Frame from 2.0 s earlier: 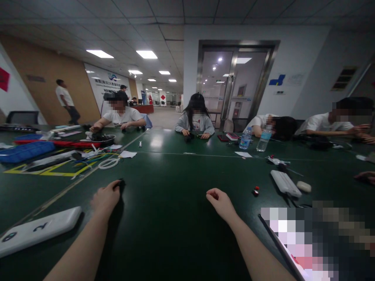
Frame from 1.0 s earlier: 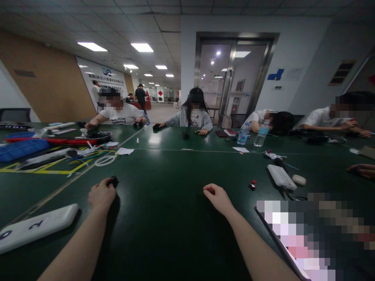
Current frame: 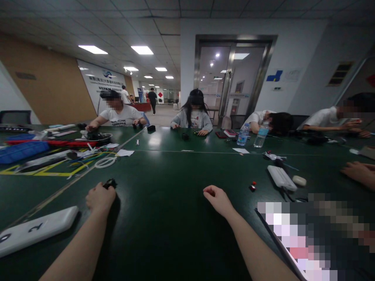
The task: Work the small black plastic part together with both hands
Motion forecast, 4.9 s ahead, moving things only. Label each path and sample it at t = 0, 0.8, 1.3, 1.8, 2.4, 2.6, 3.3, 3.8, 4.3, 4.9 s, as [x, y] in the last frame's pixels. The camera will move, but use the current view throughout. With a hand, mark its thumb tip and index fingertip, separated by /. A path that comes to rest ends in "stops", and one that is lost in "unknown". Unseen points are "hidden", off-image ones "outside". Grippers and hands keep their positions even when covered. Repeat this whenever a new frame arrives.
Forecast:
small black plastic part: [110, 184] [111, 184] [111, 184] [113, 184] [114, 183] [113, 184] [113, 184] [123, 183] [188, 204] [188, 204]
left hand: [113, 185]/[104, 184] [115, 183]/[104, 184] [114, 185]/[105, 183] [116, 184]/[107, 185] [117, 182]/[109, 184] [118, 184]/[108, 184] [116, 183]/[107, 184] [128, 185]/[121, 183] [186, 210]/[190, 198] [185, 212]/[190, 199]
right hand: [205, 194]/[203, 192] [205, 194]/[203, 192] [205, 194]/[203, 192] [205, 194]/[203, 192] [205, 194]/[202, 192] [205, 194]/[202, 192] [205, 195]/[202, 192] [204, 195]/[201, 192] [193, 213]/[191, 205] [203, 189]/[203, 187]

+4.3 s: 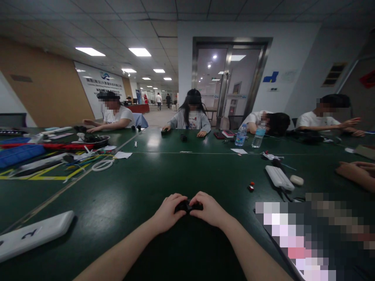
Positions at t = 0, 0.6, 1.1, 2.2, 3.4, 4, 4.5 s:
small black plastic part: [186, 206] [186, 206] [186, 206] [185, 205] [184, 207] [184, 208] [166, 190]
left hand: [184, 213]/[189, 200] [184, 214]/[189, 200] [184, 213]/[189, 199] [183, 213]/[188, 199] [183, 214]/[186, 201] [183, 214]/[188, 206] [161, 196]/[169, 191]
right hand: [192, 215]/[190, 207] [201, 191]/[202, 189] [210, 188]/[210, 186] [210, 190]/[210, 187] [190, 213]/[188, 208] [191, 213]/[189, 208] [201, 198]/[199, 195]

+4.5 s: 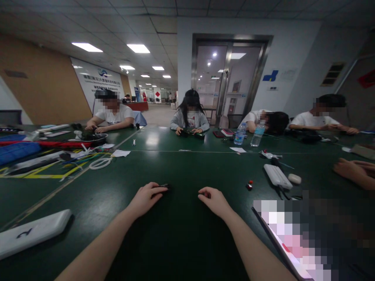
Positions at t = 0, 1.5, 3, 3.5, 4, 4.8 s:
small black plastic part: [165, 188] hidden [108, 184] stops

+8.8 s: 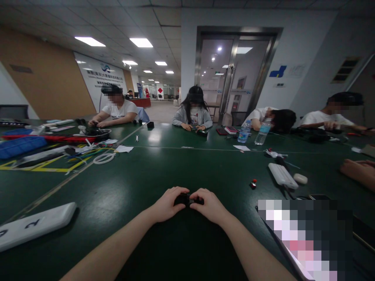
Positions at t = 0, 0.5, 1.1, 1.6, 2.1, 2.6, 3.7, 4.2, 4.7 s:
small black plastic part: [186, 200] [186, 202] [121, 178] [117, 178] stops
left hand: [183, 207]/[189, 193] [183, 207]/[191, 200] [121, 179]/[121, 175] [115, 179]/[113, 175] stops
right hand: [192, 206]/[189, 201] [190, 208]/[188, 201] [209, 188]/[207, 187] stops

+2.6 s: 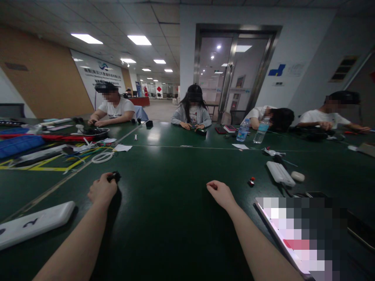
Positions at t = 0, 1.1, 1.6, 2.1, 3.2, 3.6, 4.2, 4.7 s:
small black plastic part: [115, 177] [115, 177] [115, 177] [114, 177] [114, 177] [114, 178] [115, 177] [189, 201]
left hand: [114, 178]/[110, 175] [114, 178]/[111, 175] [114, 179]/[111, 175] [114, 178]/[111, 175] [115, 177]/[107, 177] [116, 178]/[108, 177] [116, 177]/[107, 178] [187, 206]/[191, 197]
right hand: [209, 188]/[206, 186] [208, 188]/[206, 186] [208, 188]/[206, 186] [208, 188]/[206, 186] [208, 188]/[206, 186] [208, 188]/[206, 186] [208, 188]/[206, 186] [190, 209]/[186, 199]

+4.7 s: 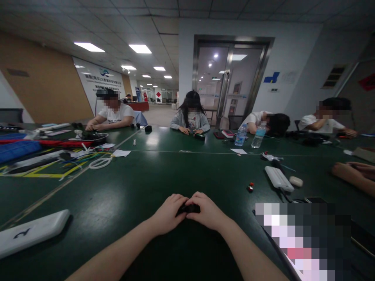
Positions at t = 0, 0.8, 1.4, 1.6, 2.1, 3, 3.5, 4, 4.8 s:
small black plastic part: [187, 208] [186, 207] [181, 205] [181, 203] [181, 204] [182, 204] [181, 205] [183, 203] [120, 183]
left hand: [185, 213]/[190, 204] [185, 215]/[189, 201] [179, 211]/[185, 198] [178, 211]/[184, 198] [178, 210]/[184, 198] [178, 211]/[185, 196] [179, 212]/[184, 203] [179, 211]/[186, 210] [119, 184]/[118, 180]
right hand: [188, 217]/[185, 206] [214, 185]/[214, 182] [208, 189]/[207, 185] [207, 190]/[206, 184] [207, 191]/[207, 185] [198, 197]/[197, 190] [187, 211]/[183, 205] [187, 213]/[184, 207] [201, 197]/[198, 194]

